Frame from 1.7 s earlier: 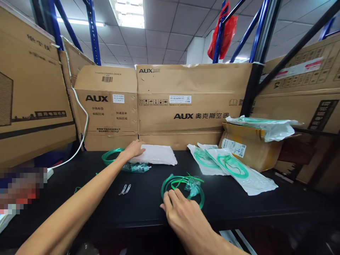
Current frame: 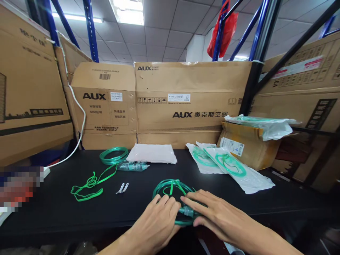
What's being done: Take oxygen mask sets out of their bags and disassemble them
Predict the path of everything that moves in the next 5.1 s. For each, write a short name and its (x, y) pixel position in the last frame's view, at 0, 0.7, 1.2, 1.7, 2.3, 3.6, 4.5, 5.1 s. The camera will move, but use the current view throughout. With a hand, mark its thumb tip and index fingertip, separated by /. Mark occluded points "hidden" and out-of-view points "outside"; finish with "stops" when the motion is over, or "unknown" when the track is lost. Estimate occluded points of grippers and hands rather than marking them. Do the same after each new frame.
coiled green oxygen tube: (173, 197) (171, 195) (140, 163) (111, 133) (115, 153) stops
clear green oxygen mask: (188, 210) (189, 213) (205, 203) (223, 192) (177, 168) (183, 179) stops
green elastic strap: (173, 187) (172, 194) (192, 203) (227, 220) (173, 199) (155, 194) (163, 197) (154, 196)
left hand: (179, 222)/(178, 209) (177, 217)/(175, 218) unknown

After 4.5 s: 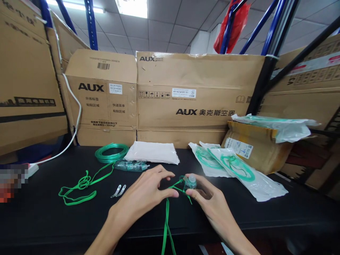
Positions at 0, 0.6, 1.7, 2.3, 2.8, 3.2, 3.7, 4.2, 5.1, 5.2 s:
clear green oxygen mask: (190, 183) (188, 185) (187, 182) (181, 191) (178, 183) (173, 180) (177, 183) (176, 183) (174, 183) (173, 184)
green elastic strap: (168, 209) (157, 206) (87, 198) (71, 192) stops
metal nose clip: hidden hidden hidden (177, 182) (172, 180) (168, 176) (174, 175) (174, 174) (135, 194) (129, 193)
left hand: (177, 191)/(175, 180) (173, 186)/(175, 192) (105, 175)/(107, 171) (181, 182)/(181, 185) (171, 176)/(173, 187) (168, 176)/(171, 178) (173, 179)/(175, 183) (174, 176)/(175, 182) (133, 192)/(133, 198) (127, 192)/(127, 198)
right hand: (186, 187)/(184, 176) (186, 190)/(183, 177) (184, 189)/(182, 174) (183, 197)/(180, 176) (175, 187)/(170, 174) (170, 178)/(165, 167) (174, 175)/(168, 167) (174, 177)/(168, 167) (175, 189)/(170, 175) (175, 189)/(168, 176)

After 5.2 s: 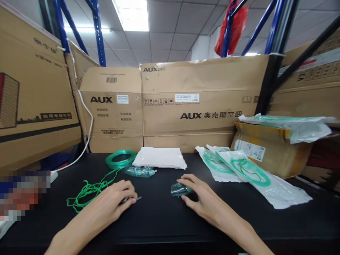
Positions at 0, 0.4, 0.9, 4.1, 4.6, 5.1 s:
clear green oxygen mask: (181, 190) (161, 179) (157, 173) stops
metal nose clip: (138, 198) (129, 198) stops
white and clear packaging bag: (263, 181) (263, 181) (263, 181) (221, 185) (188, 167) (161, 156)
left hand: (136, 197)/(137, 204) (141, 177)/(146, 163) (140, 174)/(149, 166) (195, 152)/(192, 154) (170, 144)/(168, 143) (152, 144)/(151, 139)
right hand: (184, 195)/(176, 181) (164, 185)/(158, 173) (160, 177)/(157, 169) unknown

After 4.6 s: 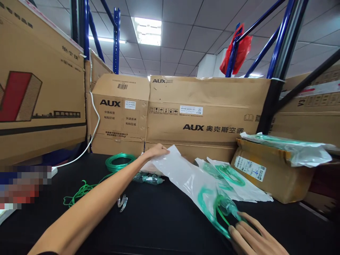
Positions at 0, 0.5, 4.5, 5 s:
white and clear packaging bag: (186, 178) (160, 164) stops
coiled green oxygen tube: hidden hidden (128, 139) (121, 160)
clear green oxygen mask: hidden hidden (239, 196) (195, 192)
green elastic strap: hidden hidden (214, 201) (189, 225)
left hand: (170, 153)/(168, 152) (153, 151)/(152, 146) (129, 134)/(128, 141) (164, 166)/(165, 164)

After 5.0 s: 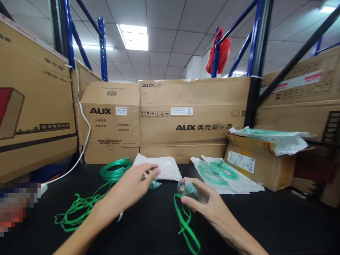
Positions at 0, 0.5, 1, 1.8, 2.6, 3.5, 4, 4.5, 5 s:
clear green oxygen mask: (189, 191) (186, 202) (187, 204) hidden (198, 202) hidden hidden (191, 205) (183, 209)
green elastic strap: (185, 225) (178, 209) (172, 217) (181, 212) (177, 210) (185, 211) (97, 201) (83, 207) (83, 207)
left hand: (158, 169)/(159, 167) (177, 214)/(181, 203) (173, 200)/(177, 204) (180, 216)/(187, 223) (184, 221)/(180, 198) (177, 206)/(176, 212) (100, 183)/(101, 183) (142, 196)/(143, 200) (177, 200)/(175, 205)
right hand: (182, 195)/(182, 182) (187, 206)/(182, 193) (182, 210)/(181, 198) unknown

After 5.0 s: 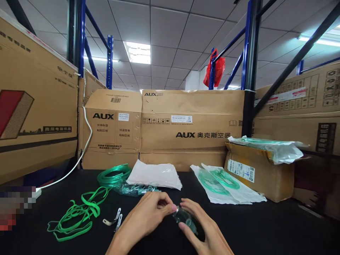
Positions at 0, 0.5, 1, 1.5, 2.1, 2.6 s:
clear green oxygen mask: (184, 218) (185, 218) (191, 222) (192, 220) (191, 222) (191, 217)
metal nose clip: (176, 210) (179, 215) (186, 217) (187, 213) (188, 214) (186, 218)
left hand: (178, 207)/(175, 214) (176, 218)/(180, 219) (182, 218)/(184, 214) (186, 218)/(188, 224) (190, 216)/(190, 222) (187, 221)/(185, 223)
right hand: (184, 224)/(178, 206) (184, 221)/(177, 205) (186, 218)/(179, 205) (188, 215)/(181, 202) (189, 216)/(182, 204) (188, 219)/(180, 205)

